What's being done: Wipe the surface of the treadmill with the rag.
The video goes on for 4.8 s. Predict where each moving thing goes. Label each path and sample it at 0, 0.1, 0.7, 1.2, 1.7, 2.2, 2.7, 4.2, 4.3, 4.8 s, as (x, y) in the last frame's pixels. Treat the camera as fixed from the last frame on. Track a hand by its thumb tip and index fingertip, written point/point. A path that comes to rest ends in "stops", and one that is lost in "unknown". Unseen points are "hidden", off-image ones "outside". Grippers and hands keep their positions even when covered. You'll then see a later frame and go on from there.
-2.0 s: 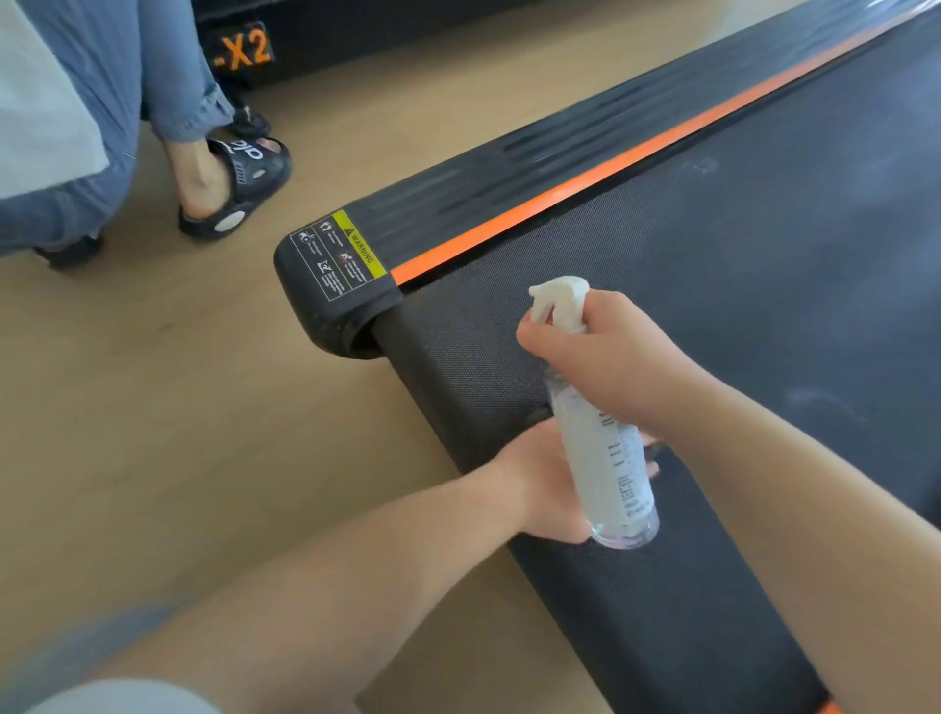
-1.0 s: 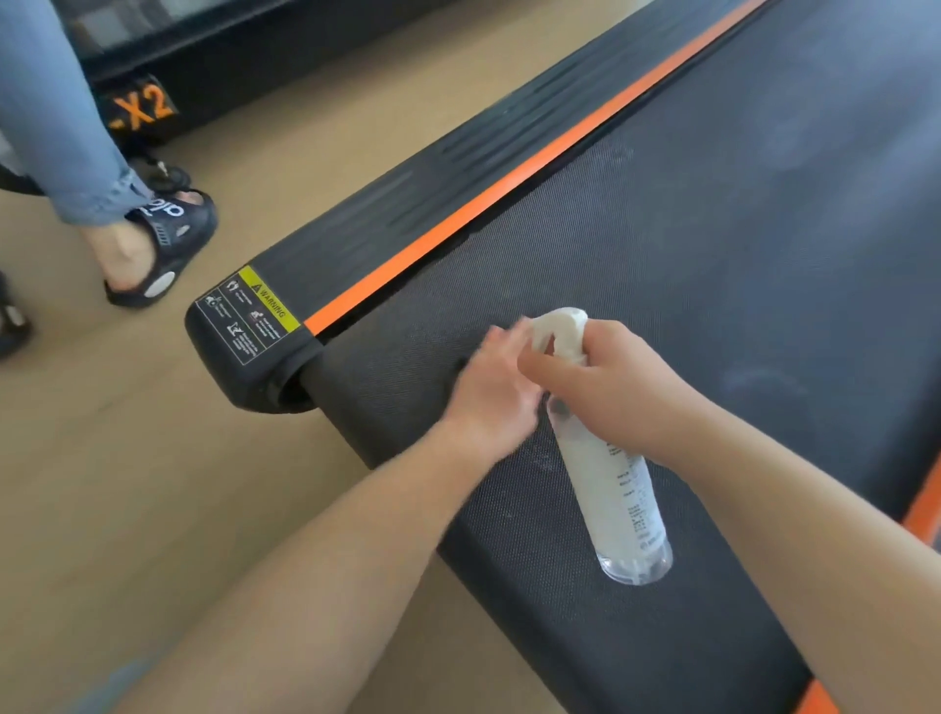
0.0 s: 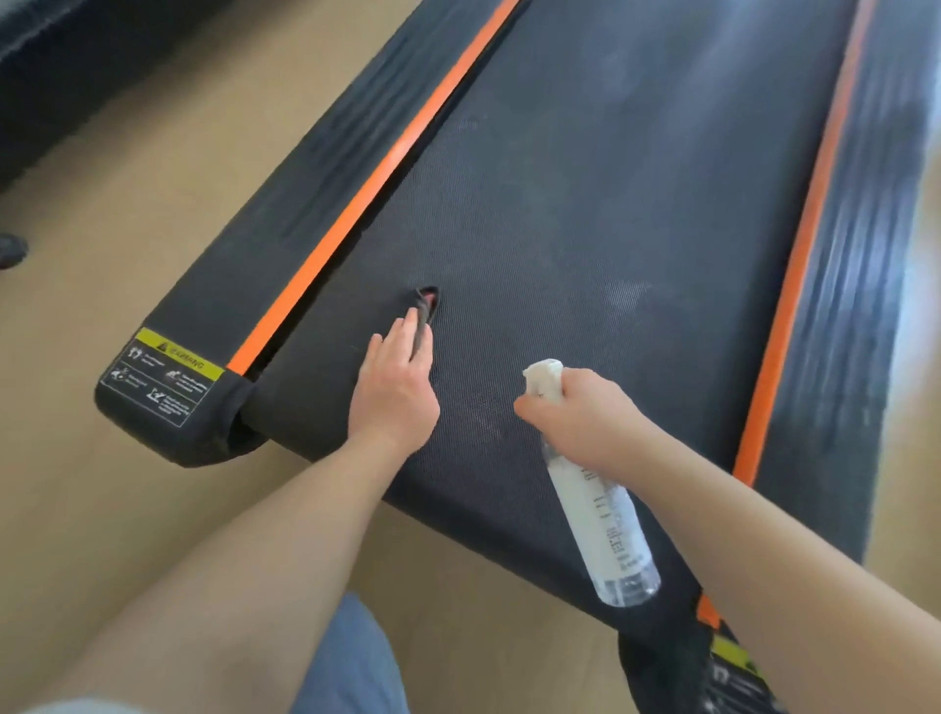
clear spray bottle with white label: (588, 493) (580, 511) (618, 491) (520, 406) (500, 378) (497, 405) (352, 364) (426, 288) (435, 288) (422, 265)
dark gray rag: (422, 317) (428, 316) (437, 314) (438, 316) (440, 314) (450, 228) (415, 192) (420, 254) (420, 254) (489, 186)
left hand: (411, 378)/(418, 325) (414, 377)/(424, 324) (418, 383)/(430, 335) (427, 373)/(432, 333) (432, 369)/(439, 331) (411, 274)/(439, 263) (380, 239)/(422, 212) (358, 276)/(404, 265) (359, 278)/(405, 268) (433, 197)/(489, 172)
right hand: (525, 395)/(549, 421) (521, 408)/(544, 435) (577, 358)/(593, 389) (513, 302)/(517, 324) (490, 290)/(497, 308) (499, 310)/(506, 333) (391, 268)/(392, 301) (459, 201)/(459, 227) (466, 197)/(466, 219) (475, 184)/(478, 197)

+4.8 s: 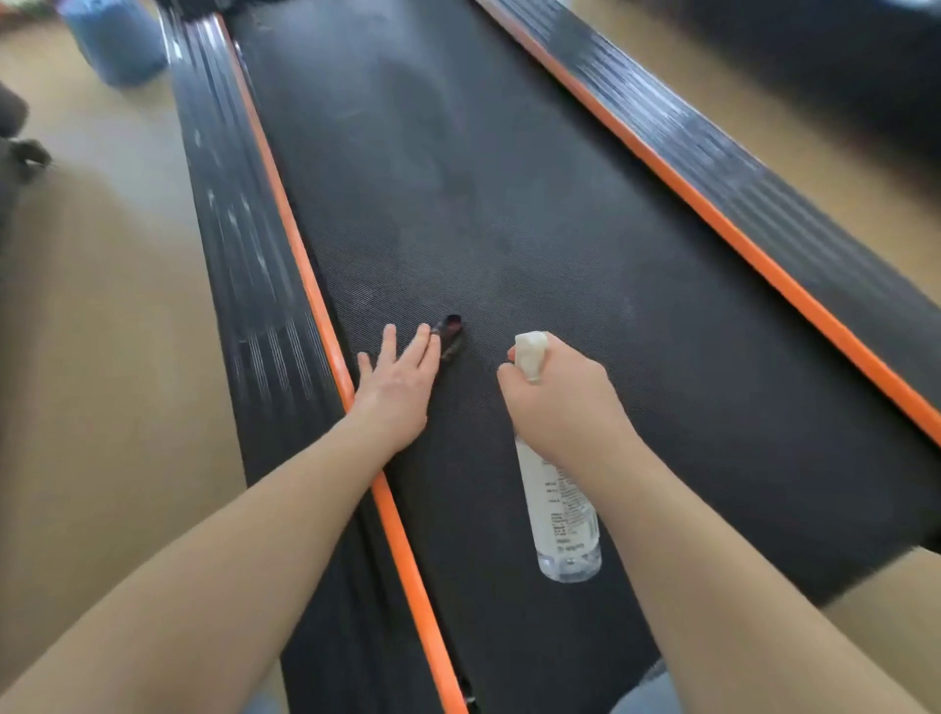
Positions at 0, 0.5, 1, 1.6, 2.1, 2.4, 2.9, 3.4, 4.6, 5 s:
clear spray bottle with white label: (547, 468) (506, 457) (518, 431) (578, 468) (639, 534) (662, 557) (656, 567) (683, 560) (618, 500) (596, 469)
dark gray rag: (445, 342) hidden hidden (467, 467) (448, 421) (449, 441) (467, 474) (541, 530) (506, 467) (424, 357)
left hand: (408, 396)/(434, 331) (452, 431)/(494, 385) (481, 478)/(489, 452) (411, 366)/(426, 345) (468, 417)/(466, 401) (502, 465)/(488, 424) (534, 489)/(512, 429) (601, 607)/(610, 527) (572, 548)/(564, 461) (490, 361)/(454, 310)
right hand: (513, 360)/(515, 364) (468, 361)/(473, 376) (490, 335)/(499, 359) (510, 381)/(523, 399) (555, 431)/(577, 447) (569, 462)/(587, 472) (539, 469)/(561, 464) (560, 472)/(592, 486) (530, 423)/(549, 435) (522, 393)/(551, 408)

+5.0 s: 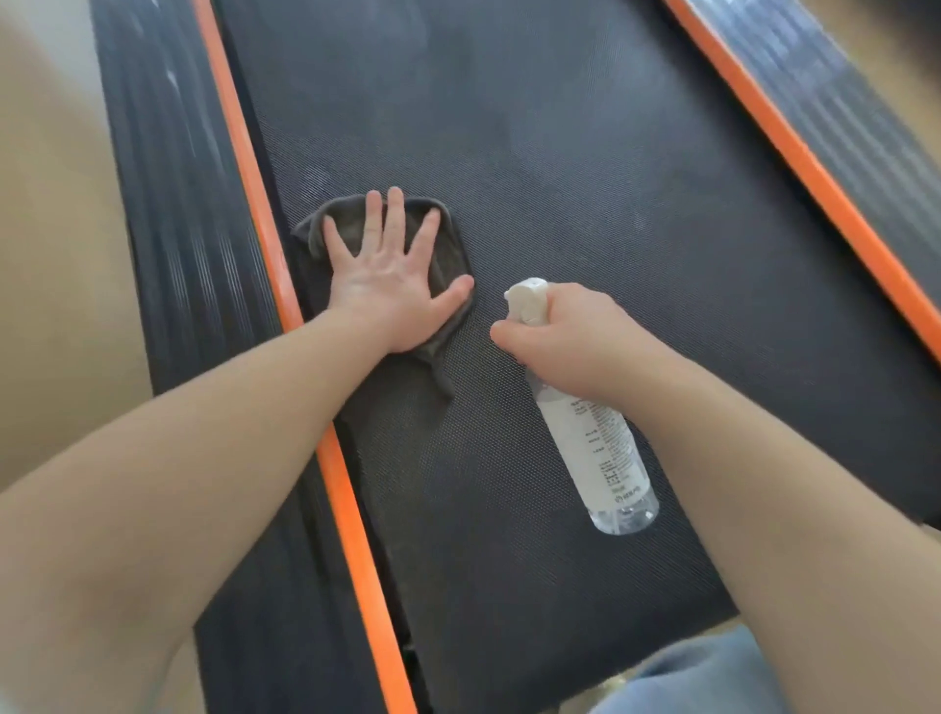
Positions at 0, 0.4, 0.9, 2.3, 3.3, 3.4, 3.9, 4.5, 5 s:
clear spray bottle with white label: (582, 417) (597, 378) (611, 372) (635, 309) (645, 292) (641, 298) (641, 280) (645, 292) (662, 283)
dark gray rag: (385, 265) (473, 358) (453, 256) (537, 253) (527, 173) (577, 170) (465, 198) (489, 172) (602, 178)
left hand: (467, 276)/(428, 208) (525, 473)/(545, 380) (543, 322)/(536, 250) (604, 358)/(635, 292) (628, 181)/(601, 129) (666, 228)/(672, 156) (552, 208)/(512, 152) (573, 183)/(533, 136) (647, 255)/(664, 190)
right hand: (501, 315)/(535, 338) (525, 275)/(542, 304) (545, 264)/(557, 291) (620, 179)/(619, 227) (663, 158)/(648, 202) (665, 158)/(640, 207) (627, 147)/(624, 205) (659, 147)/(634, 201) (709, 144)/(680, 204)

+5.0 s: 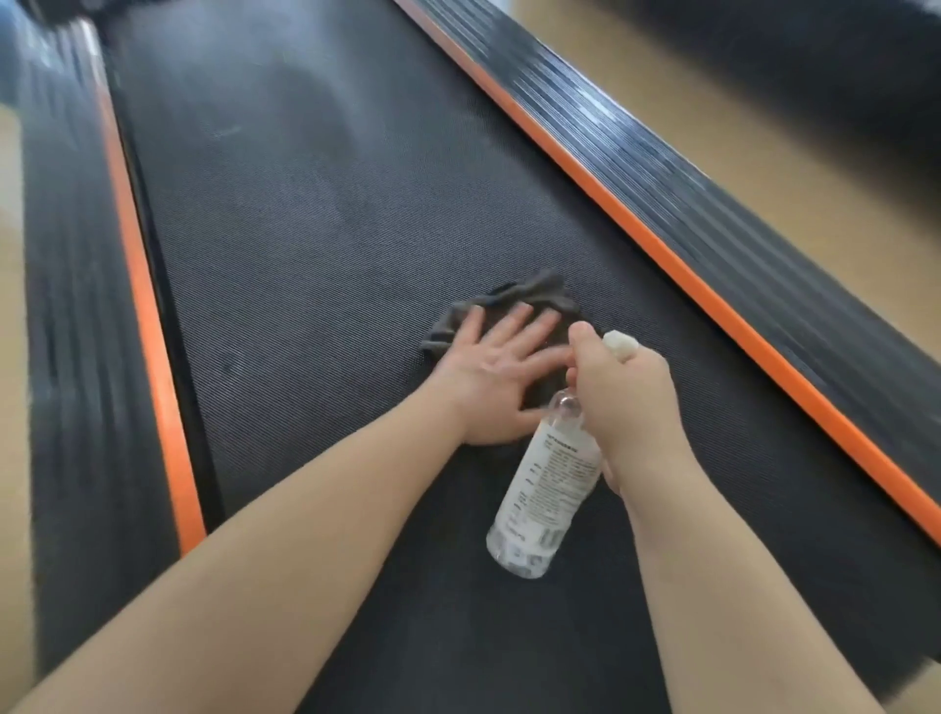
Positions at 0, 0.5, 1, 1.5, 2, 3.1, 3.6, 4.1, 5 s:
clear spray bottle with white label: (559, 459) (559, 456) (561, 466) (543, 479) (504, 501) (469, 498) (500, 474) (464, 533) (497, 629)
dark gray rag: (503, 331) (560, 312) (577, 308) (407, 335) (324, 371) (303, 365) (504, 335) (361, 434) (369, 542)
left hand: (558, 403)/(567, 333) (612, 403)/(615, 341) (615, 368)/(643, 323) (502, 347)/(469, 291) (399, 370)/(365, 322) (392, 361)/(349, 318) (554, 388)/(543, 328) (460, 504)/(449, 423) (500, 638)/(489, 515)
right hand: (572, 325)/(566, 371) (583, 297)/(546, 349) (549, 323)/(568, 303) (500, 344)/(528, 386) (438, 357)/(491, 410) (416, 359)/(449, 408) (504, 317)/(518, 384) (420, 381)/(432, 414) (404, 498)/(423, 518)

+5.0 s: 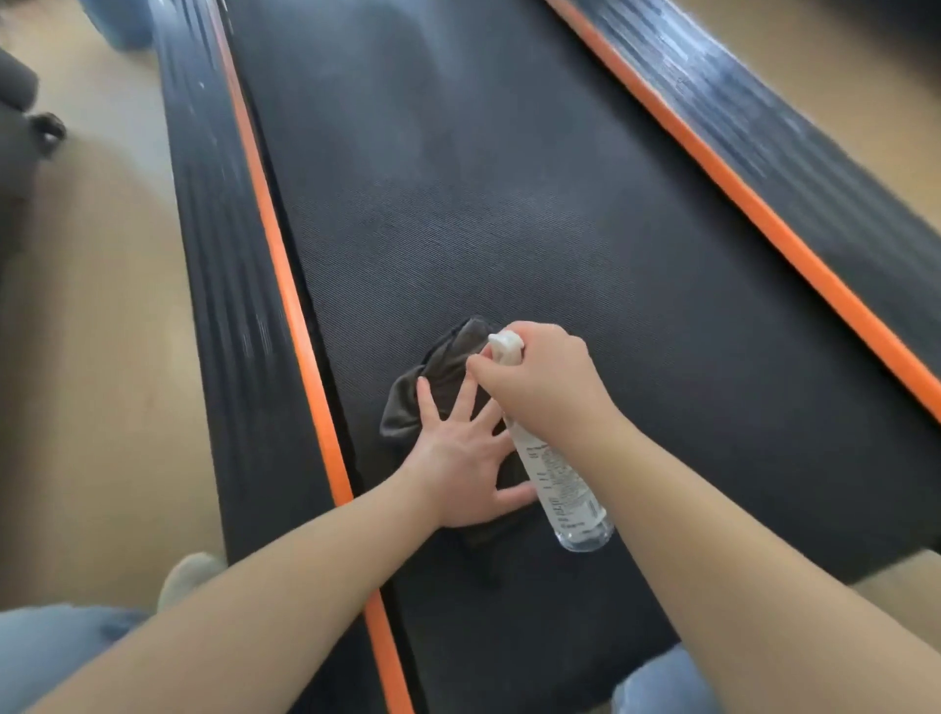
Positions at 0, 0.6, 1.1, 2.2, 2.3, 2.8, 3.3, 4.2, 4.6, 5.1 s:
clear spray bottle with white label: (547, 453) (446, 467) (391, 348) (369, 383) (340, 351) (318, 166) (301, 135) (250, 159) (207, 118) (186, 124)
dark gray rag: (448, 400) (423, 301) (404, 295) (405, 295) (405, 283) (345, 174) (331, 121) (326, 98) (314, 105) (305, 105)
left hand: (546, 479)/(544, 391) (466, 358)/(486, 302) (426, 351)/(460, 298) (439, 357)/(464, 293) (428, 362)/(464, 306) (340, 224)/(387, 190) (312, 160)/(368, 136) (317, 141)/(365, 112) (307, 132)/(356, 111) (310, 147)/(348, 113)
right hand: (483, 354)/(495, 372) (444, 345)/(441, 360) (392, 357)/(390, 362) (393, 268)/(387, 294) (373, 246)/(361, 269) (316, 168)/(311, 178) (300, 135)/(297, 143) (296, 109)/(287, 120) (239, 65)/(241, 87) (225, 51)/(222, 72)

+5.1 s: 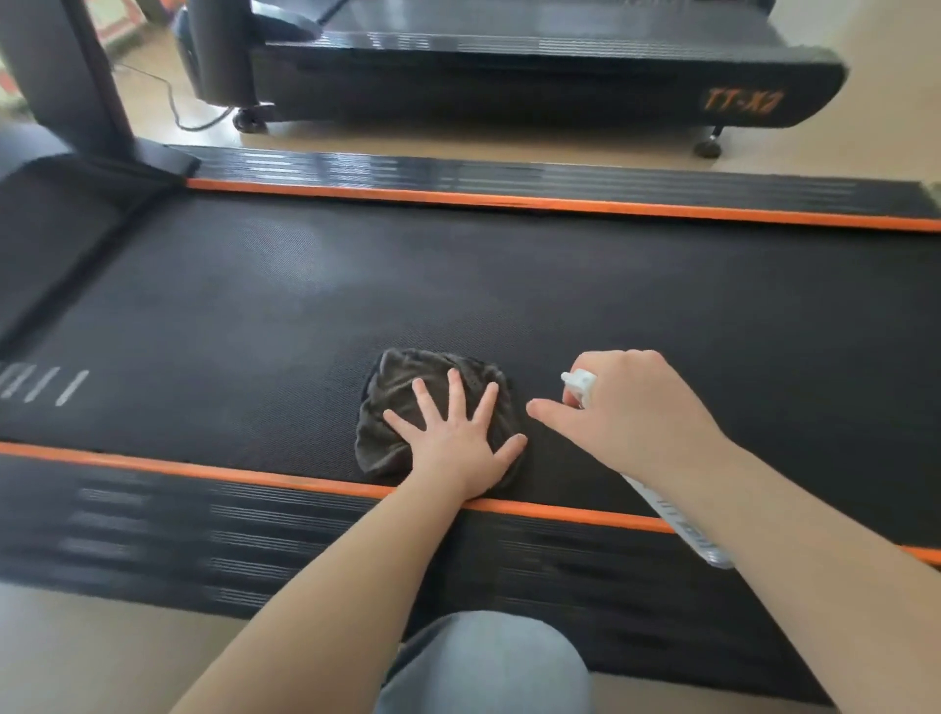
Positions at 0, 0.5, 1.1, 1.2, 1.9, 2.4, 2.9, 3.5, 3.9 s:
clear spray bottle with white label: (647, 490) (708, 513) (786, 521) (791, 515) (883, 521) (866, 529) (744, 483) (735, 410) (737, 384)
dark gray rag: (437, 415) (458, 411) (542, 394) (540, 395) (677, 438) (550, 387) (602, 379) (567, 364) (586, 343)
left hand: (528, 431)/(493, 377) (546, 422)/(495, 370) (613, 414)/(591, 372) (611, 415)/(595, 374) (726, 504)/(759, 492) (617, 399)/(593, 363) (662, 426)/(669, 400) (627, 368)/(608, 331) (659, 372)/(653, 344)
right hand: (528, 396)/(580, 409) (601, 420)/(638, 431) (674, 437)/(703, 444) (676, 432)/(719, 443) (767, 479)/(811, 491) (751, 465)/(790, 451) (664, 405)/(689, 412) (659, 333)/(699, 348) (640, 313)/(688, 320)

